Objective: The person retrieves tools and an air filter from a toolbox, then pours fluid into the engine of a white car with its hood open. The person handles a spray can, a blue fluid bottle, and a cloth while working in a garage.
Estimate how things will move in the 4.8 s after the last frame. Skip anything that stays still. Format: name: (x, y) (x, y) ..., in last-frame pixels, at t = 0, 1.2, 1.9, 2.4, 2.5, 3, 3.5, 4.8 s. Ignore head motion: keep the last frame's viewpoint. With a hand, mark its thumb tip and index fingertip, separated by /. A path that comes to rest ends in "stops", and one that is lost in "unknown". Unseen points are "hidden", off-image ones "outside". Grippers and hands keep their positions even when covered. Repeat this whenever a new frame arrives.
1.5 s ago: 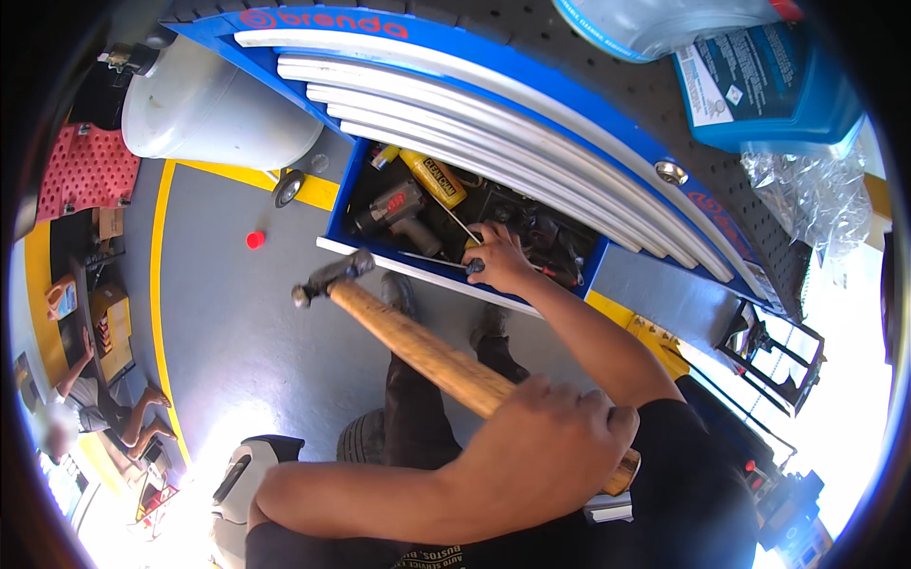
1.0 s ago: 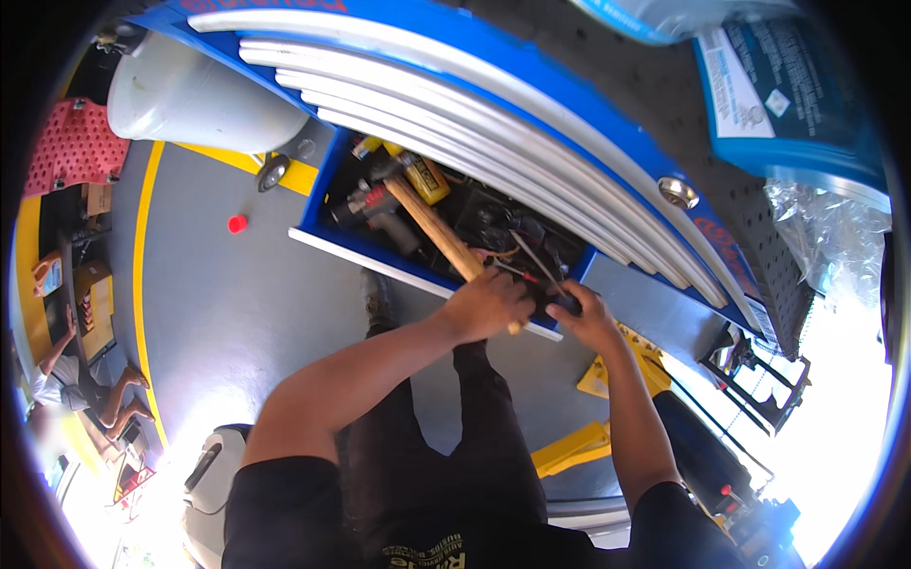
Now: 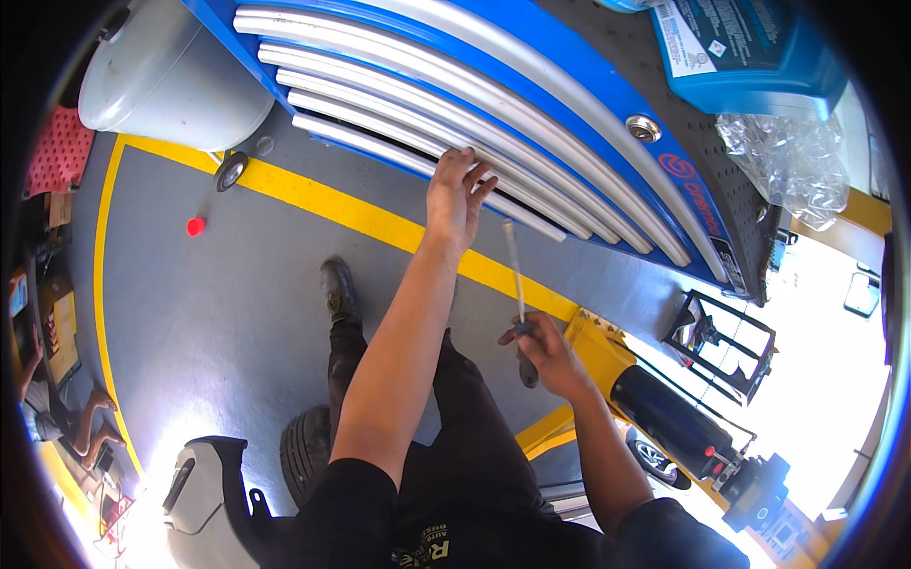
metal file with dark handle: (520, 306) (469, 293) (464, 290) hidden hidden hidden hidden hidden
blue drawer of hammers and files: hidden (399, 252) (402, 261) (460, 203) (473, 188) hidden hidden hidden
blue drawer of pliers: hidden hidden hidden hidden hidden (456, 256) (433, 326) hidden
blue drawer of wrenches: hidden hidden hidden hidden hidden (518, 152) (487, 209) hidden
left hand: (465, 155)/(468, 144) (379, 380)/(382, 372) (378, 374)/(380, 369) (419, 259)/(417, 266) (375, 228)/(380, 231) (292, 33)/(331, 51) (266, 205)/(279, 212) (198, 183)/(224, 197)
right hand: (519, 340)/(516, 316) (459, 316)/(486, 305) (443, 318)/(475, 321) (554, 205)/(550, 180) (548, 218)/(547, 185) (466, 390)/(455, 379) (467, 425)/(451, 407) (573, 352)/(548, 338)

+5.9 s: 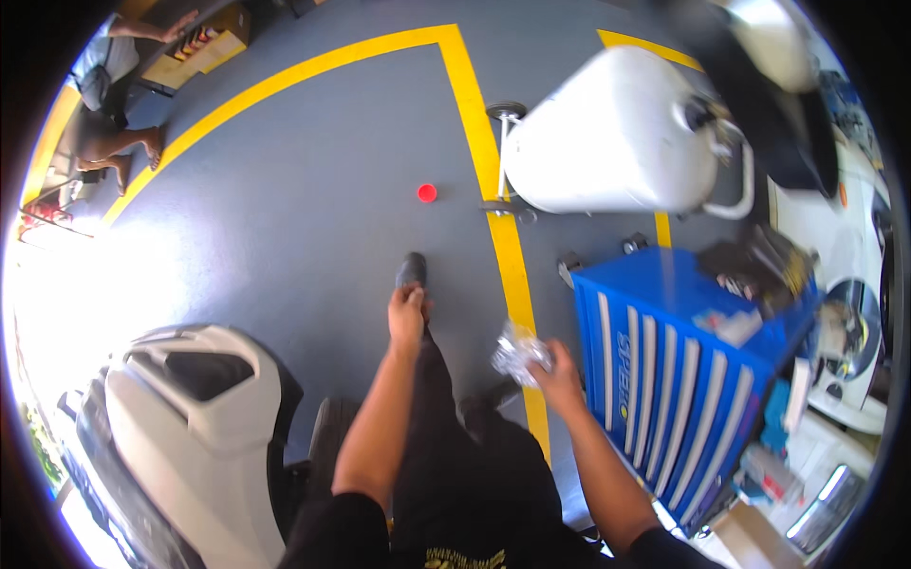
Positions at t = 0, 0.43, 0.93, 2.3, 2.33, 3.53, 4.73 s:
crumpled clear plastic wrap: (520, 354) (421, 193) (422, 260) (605, 431) (630, 436) (824, 414) hidden
red plastic cap: (426, 192) (427, 231) (429, 286) (587, 407) (612, 413) (819, 418) hidden
left hand: (418, 290)/(420, 287) (409, 274)/(411, 272) (426, 259)/(430, 258) (588, 420)/(613, 394) (607, 424)/(634, 399) (751, 285)/(727, 243) outside
right hand: (531, 368)/(543, 350) (427, 193)/(434, 184) (435, 261)/(434, 240) (634, 484)/(655, 442) (650, 509)/(669, 467) (829, 407)/(834, 385) (802, 50)/(803, 66)

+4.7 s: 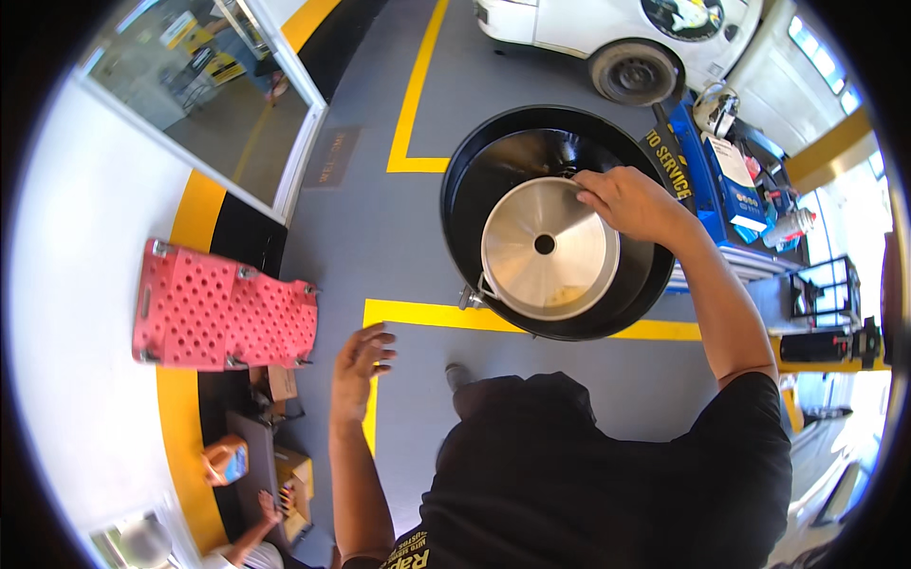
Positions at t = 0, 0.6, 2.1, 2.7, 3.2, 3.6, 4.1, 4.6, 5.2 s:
metal funnel: (549, 248) (490, 227) outside outside outside outside hidden hidden hidden
left hand: (378, 342)/(383, 328) (359, 183)/(375, 191) (348, 24)/(349, 29) (361, 5)/(363, 8) outside outside outside outside outside
right hand: (583, 196)/(585, 187) (547, 199)/(561, 204) outside outside outside outside outside (347, 2)/(348, 5) (319, 53)/(320, 60)

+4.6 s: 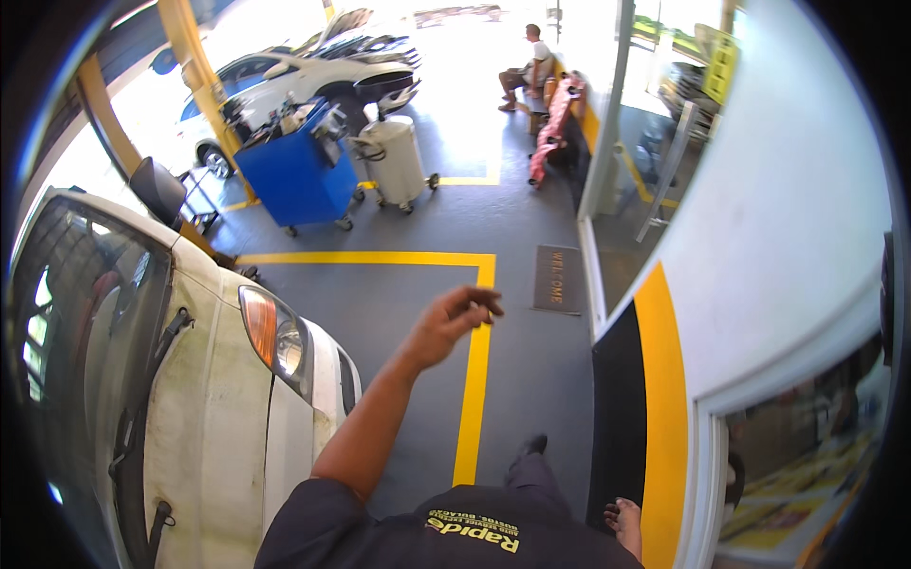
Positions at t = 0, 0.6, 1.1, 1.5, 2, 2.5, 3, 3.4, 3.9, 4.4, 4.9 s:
blue brake fluid bottle: hidden hidden hidden hidden hidden (282, 115) (282, 115) (282, 115) (279, 105) (333, 93) (388, 55)
blue bottle cap: hidden hidden hidden hidden hidden hidden hidden hidden (270, 113) (330, 100) (383, 60)
left hand: (484, 318)/(496, 303) (495, 126)/(507, 126) (462, 29)/(465, 29) (455, 21)/(459, 20) (412, 47)/(409, 48) (333, 95)/(328, 97) (306, 118)/(303, 121) (312, 112)/(309, 114) (308, 117)/(297, 122) (324, 88)/(318, 93) (386, 58)/(384, 60)
right hand: (621, 500)/(617, 498) (548, 207)/(547, 210) (562, 225)/(563, 232) (510, 122)/(512, 127) (496, 107)/(497, 112) (443, 83)/(443, 87) (343, 102)/(342, 107) (285, 125)/(272, 126) (282, 114)/(275, 115) (340, 97)/(334, 100) (390, 62)/(390, 63)

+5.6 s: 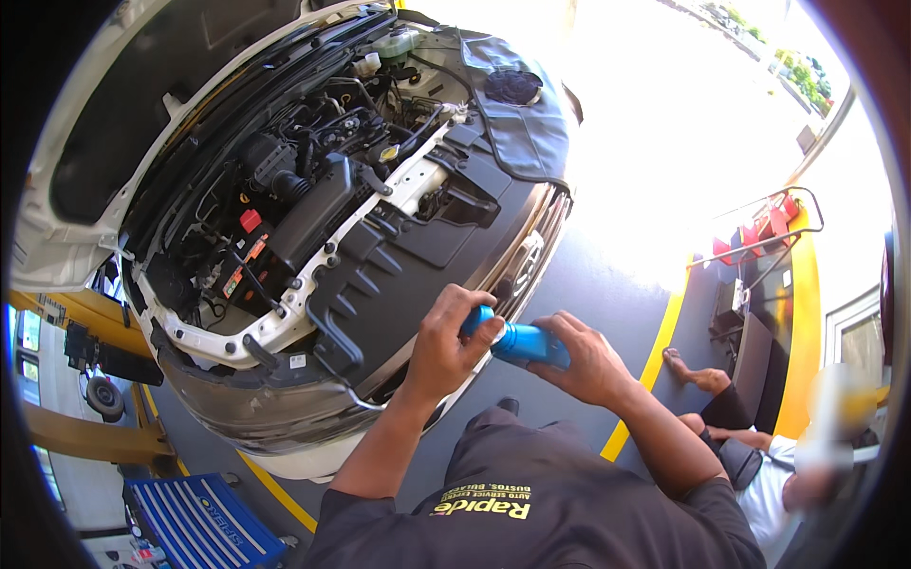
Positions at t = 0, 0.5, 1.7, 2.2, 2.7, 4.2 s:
blue brake fluid bottle: (527, 344) (553, 113) (435, 38) (402, 39) hidden hidden
blue bottle cap: (478, 323) (512, 124) (409, 47) (376, 71) (351, 92) (358, 99)
left hand: (495, 320)/(484, 304) (517, 113)/(508, 114) (431, 33)/(415, 41) (382, 35)/(379, 46) (352, 81)/(354, 86) (362, 92)/(358, 96)
right hand: (532, 367)/(537, 324) (567, 139)/(547, 113) (440, 57)/(427, 40) (410, 51)/(396, 38) (385, 46)/(377, 38) (386, 38)/(375, 33)

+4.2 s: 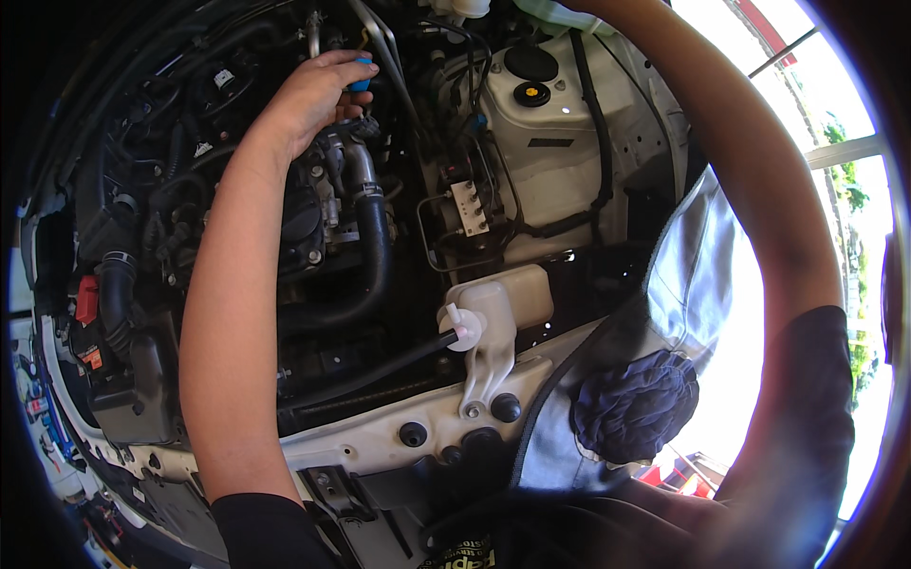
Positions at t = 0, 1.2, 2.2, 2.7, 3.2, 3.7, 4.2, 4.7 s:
blue brake fluid bottle: hidden (548, 30) (688, 509) (721, 539) outside outside (602, 561) (551, 548)
blue bottle cap: (360, 74) outside (674, 548) outside outside outside outside outside
black reservoir cap with yellow label: (531, 94) (531, 94) (531, 94) (531, 94) (531, 94) (531, 94) (531, 94) (511, 47)
left hand: (375, 65)/(376, 60) outside (691, 542)/(671, 523) outside outside outside outside (530, 559)/(491, 549)
right hand: outside (561, 62)/(575, 15) (678, 521)/(701, 488) (742, 545)/(708, 528) outside outside (530, 99)/(521, 79) (505, 110)/(497, 87)

